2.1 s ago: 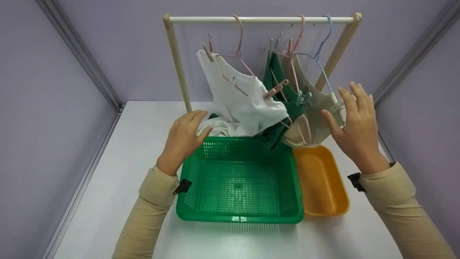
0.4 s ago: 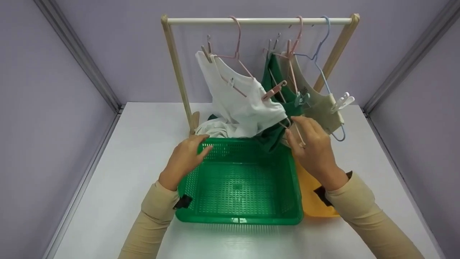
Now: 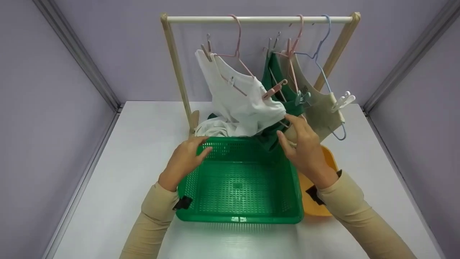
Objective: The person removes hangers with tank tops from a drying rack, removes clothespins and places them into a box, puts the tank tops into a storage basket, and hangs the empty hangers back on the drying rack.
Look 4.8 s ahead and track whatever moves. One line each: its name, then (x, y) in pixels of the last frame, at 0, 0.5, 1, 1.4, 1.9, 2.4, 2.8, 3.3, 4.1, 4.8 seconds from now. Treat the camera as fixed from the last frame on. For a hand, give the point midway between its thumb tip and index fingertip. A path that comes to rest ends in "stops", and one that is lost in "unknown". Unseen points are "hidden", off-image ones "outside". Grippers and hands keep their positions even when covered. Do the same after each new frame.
left hand: (212, 143) (211, 146) (211, 150) (211, 154) (211, 154) (210, 154) (210, 154) (208, 154) (207, 154) (206, 151)
right hand: (281, 124) (275, 121) (274, 116) (273, 113) (273, 108) (272, 108) (271, 108) (272, 108) (273, 107) (277, 104)

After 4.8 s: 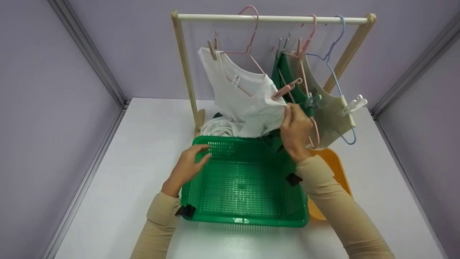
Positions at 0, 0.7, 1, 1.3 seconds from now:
pink clothespin: (287, 89) (291, 89) (295, 91) (297, 96)
right hand: (286, 106) (290, 106) (294, 109) (296, 114)

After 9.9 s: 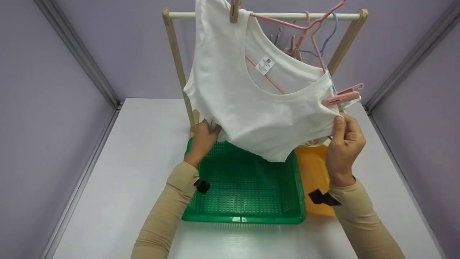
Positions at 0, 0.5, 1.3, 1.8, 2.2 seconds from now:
tan clothespin: (234, 11) (241, 10) (232, 15) (240, 10) (245, 8)
left hand: (221, 122) (233, 131) (228, 133) (224, 125) (222, 117)

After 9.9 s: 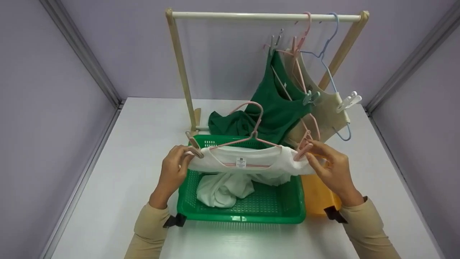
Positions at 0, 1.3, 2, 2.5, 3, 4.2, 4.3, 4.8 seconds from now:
pink clothespin: (304, 149) (304, 156) (307, 149) (309, 152) (314, 154) (319, 164) (317, 167) (314, 179)
right hand: (307, 148) (305, 152) (303, 153) (307, 154) (314, 159) (318, 164) (316, 167) (310, 177)

